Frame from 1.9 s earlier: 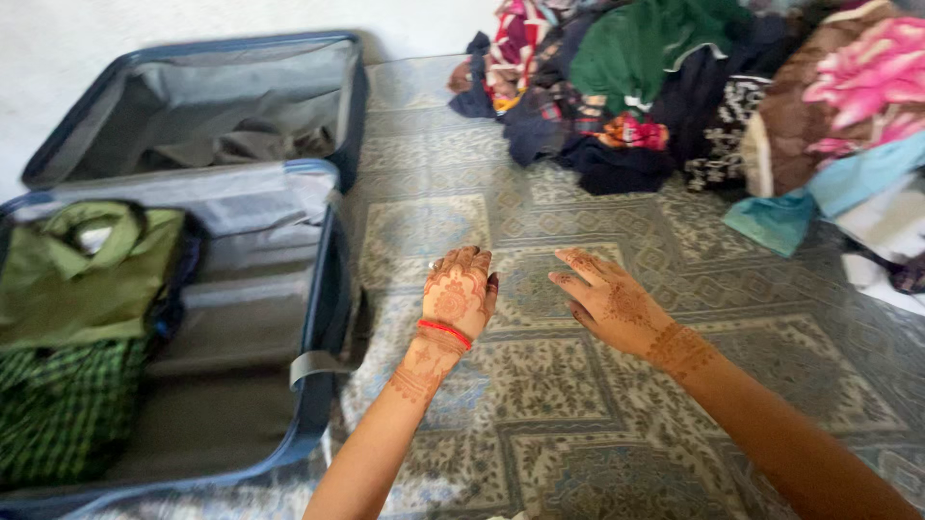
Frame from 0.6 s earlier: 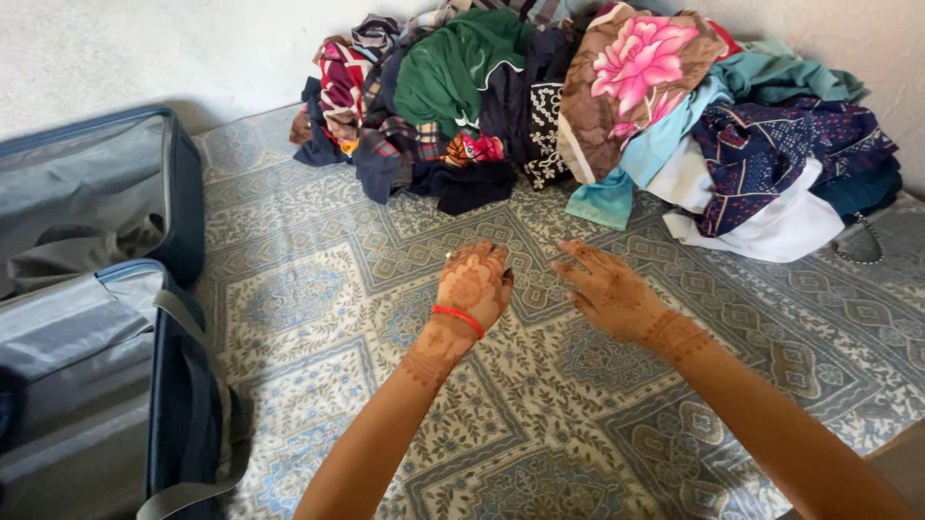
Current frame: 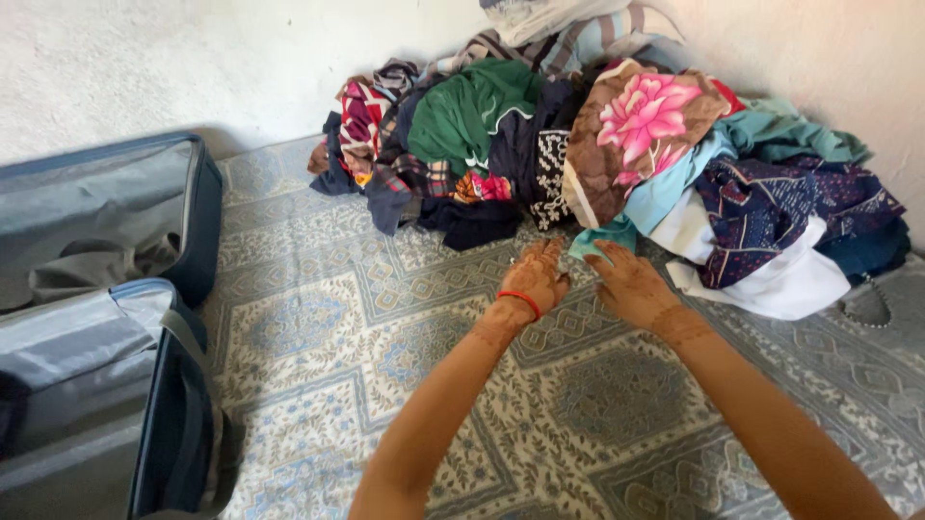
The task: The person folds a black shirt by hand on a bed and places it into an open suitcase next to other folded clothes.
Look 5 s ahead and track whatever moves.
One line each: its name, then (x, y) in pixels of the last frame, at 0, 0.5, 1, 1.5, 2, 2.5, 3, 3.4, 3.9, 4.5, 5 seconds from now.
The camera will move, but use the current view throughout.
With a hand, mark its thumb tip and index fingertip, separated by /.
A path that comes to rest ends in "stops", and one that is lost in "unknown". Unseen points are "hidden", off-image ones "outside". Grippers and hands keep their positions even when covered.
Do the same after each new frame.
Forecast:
brown cloth with pink flower and red patches: (640, 133) (640, 133) (633, 138) (630, 173) (581, 229) (502, 289) (470, 313) (480, 306) (427, 256) (397, 201) (386, 206)
left hand: (567, 279)/(556, 240) (574, 252)/(555, 216) (546, 214)/(556, 219) (516, 259)/(520, 238) (467, 319)/(480, 312) (351, 345)/(358, 338) (416, 353)/(396, 305) (452, 324)/(433, 290) (397, 253)/(389, 233) (379, 229)/(363, 198) (484, 214)/(481, 194)
right hand: (600, 291)/(590, 257) (581, 251)/(572, 226) (561, 233)/(554, 221) (550, 286)/(534, 269) (606, 268)/(597, 244) (503, 344)/(500, 335) (519, 308)/(512, 278) (532, 281)/(525, 235) (477, 203)/(466, 191) (451, 220)/(435, 182) (539, 188)/(533, 177)

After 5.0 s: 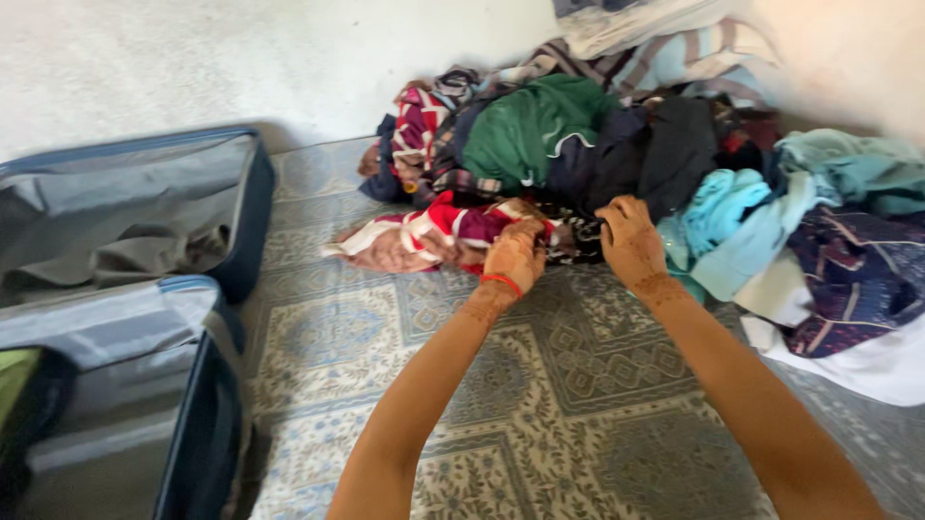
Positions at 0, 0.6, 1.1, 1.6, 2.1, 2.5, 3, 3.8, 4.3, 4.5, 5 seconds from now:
brown cloth with pink flower and red patches: (441, 238) (415, 261) stops
black shirt: (672, 152) (672, 152) (666, 188) (640, 245) (577, 302) (552, 332) (572, 331) (571, 298) (478, 381) (440, 408) (420, 447)
maroon, red and beige patterned cloth: hidden hidden (679, 140) (679, 140) (616, 184) (630, 231) (581, 200) (698, 167) stops
left hand: (540, 247)/(539, 226) (583, 211)/(577, 222) (613, 219)/(608, 194) (547, 335)/(563, 312) (467, 374)/(460, 367) (469, 376)/(470, 348) (567, 276)/(542, 220) (552, 348)/(532, 282) (417, 415)/(440, 373) (363, 434)/(374, 389) outside/(471, 491)
right hand: (605, 225)/(599, 213) (665, 229)/(662, 206) (644, 290)/(631, 273) (678, 283)/(711, 235) (644, 299)/(665, 259) (666, 300)/(671, 290) (613, 236)/(631, 215) (612, 256)/(618, 210) (618, 348)/(618, 325) (650, 359)/(648, 339) (566, 437)/(541, 396)

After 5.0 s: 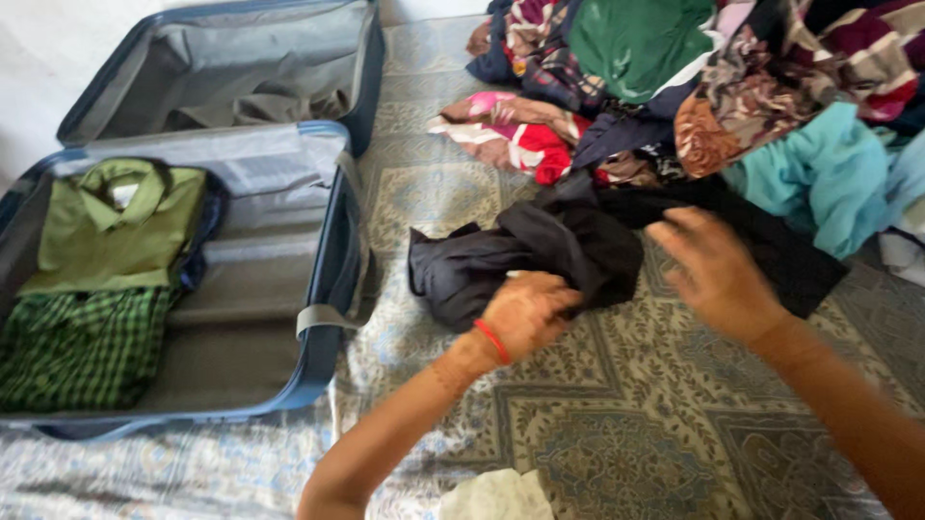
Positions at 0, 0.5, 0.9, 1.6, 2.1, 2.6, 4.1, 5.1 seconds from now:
black shirt: (542, 257) (584, 290) (585, 292) (653, 292) (622, 309) (601, 312) (576, 316) (597, 247)
left hand: (566, 324)/(576, 302) (486, 338)/(505, 318) (469, 343)/(468, 308) (430, 324)/(439, 319) (490, 296)/(474, 294) (505, 267)/(499, 252) (460, 248)/(451, 208) (502, 301)/(500, 259)
right hand: (670, 274)/(657, 232) (677, 321)/(667, 304) (637, 313)/(636, 295) (837, 293)/(850, 286) (772, 278)/(775, 257) (696, 306)/(682, 301) (670, 297)/(662, 281) (684, 273)/(657, 240)

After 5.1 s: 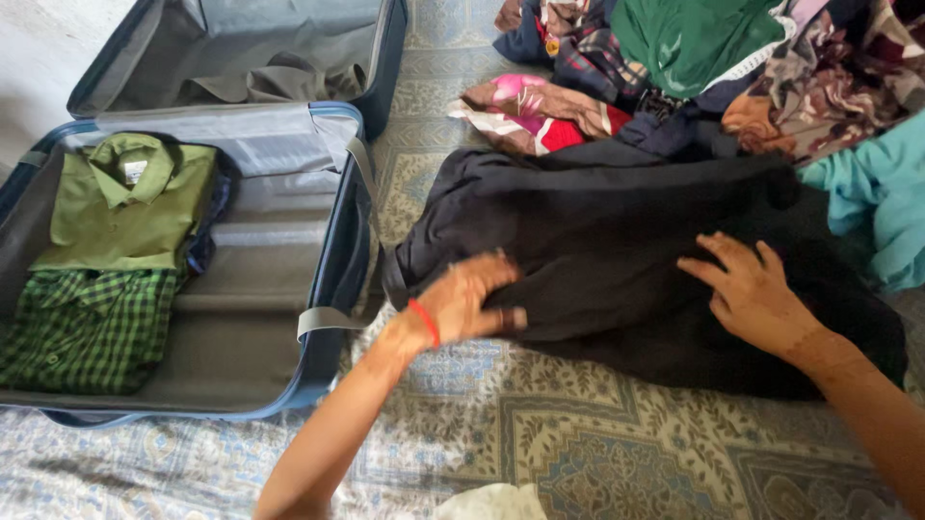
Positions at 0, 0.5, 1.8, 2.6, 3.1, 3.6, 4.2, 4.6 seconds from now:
black shirt: (622, 260) (607, 259) (573, 307) (614, 305) (647, 299) (668, 298) (656, 292) (643, 306)
left hand: (513, 313)/(513, 265) (444, 356)/(462, 333) (684, 286)/(707, 228) (759, 111)/(733, 100) (741, 219)/(758, 165) (578, 379)/(588, 343) (492, 426)/(498, 405) (468, 437)/(484, 421)
right hand: (717, 290)/(689, 253) (732, 294)/(719, 251) (735, 405)/(736, 349) (855, 347)/(862, 335) (881, 381)/(893, 370) (778, 442)/(753, 413) (738, 435)/(718, 404) (758, 451)/(738, 433)

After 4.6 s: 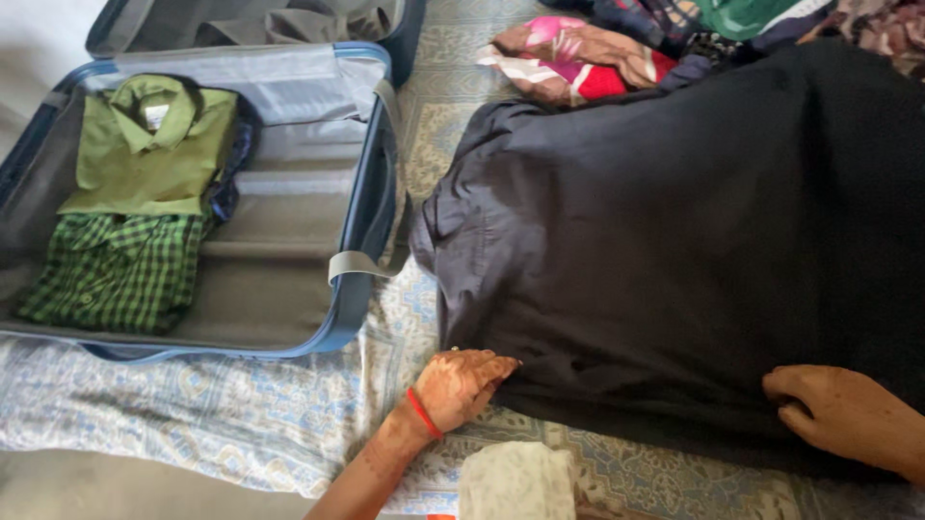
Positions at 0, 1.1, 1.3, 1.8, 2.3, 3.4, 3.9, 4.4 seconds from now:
black shirt: (679, 260) (556, 235) (538, 228) (536, 225) (594, 231) (668, 252) (690, 246) (709, 227)
left hand: (497, 380)/(513, 365) (443, 301)/(433, 277) (432, 297)/(414, 272) (412, 306)/(384, 269) (468, 337)/(445, 274) (558, 354)/(550, 341) (637, 361)/(635, 354) (734, 398)/(804, 367)
right hand: (787, 409)/(767, 391) (415, 209)/(392, 195) (416, 195)/(402, 184) (417, 224)/(397, 182) (570, 260)/(558, 221) (742, 393)/(725, 368) (861, 391)/(859, 368) outside

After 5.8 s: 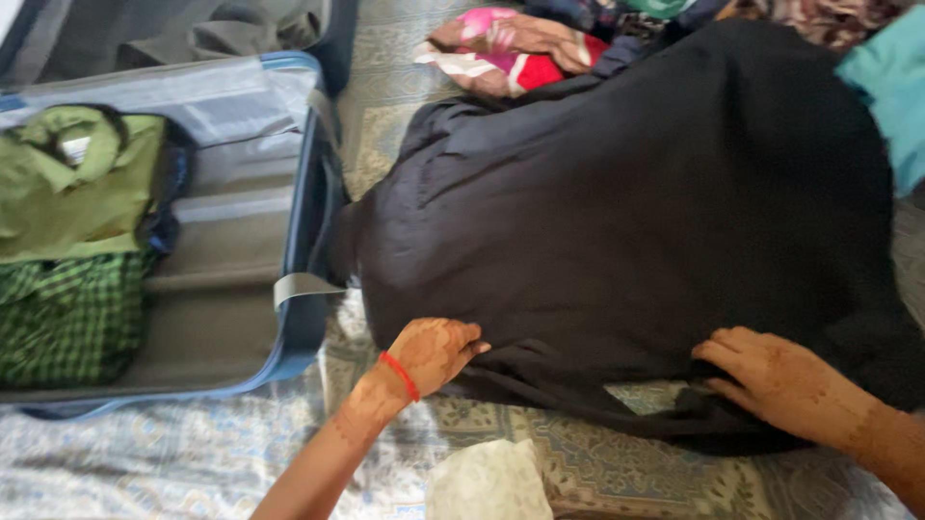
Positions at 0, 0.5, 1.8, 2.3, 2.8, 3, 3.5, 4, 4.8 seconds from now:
black shirt: (629, 231) (639, 216) (639, 227) (639, 227) (622, 235) (608, 216) (578, 198) (558, 185) (564, 202)
left hand: (485, 345)/(470, 345) (718, 375)/(723, 348) (680, 331)/(694, 278) (573, 258)/(570, 210) (472, 151)/(466, 138) (490, 168)/(488, 157) (494, 176)/(490, 154) (494, 173)/(483, 146) (403, 150)/(387, 140)
right hand: (716, 392)/(698, 358) (812, 371)/(841, 368) (782, 297)/(776, 267) (712, 239)/(713, 207) (602, 115)/(600, 108) (562, 94)/(563, 86) (538, 66)/(543, 69) (501, 28)/outside (563, 119)/(558, 106)

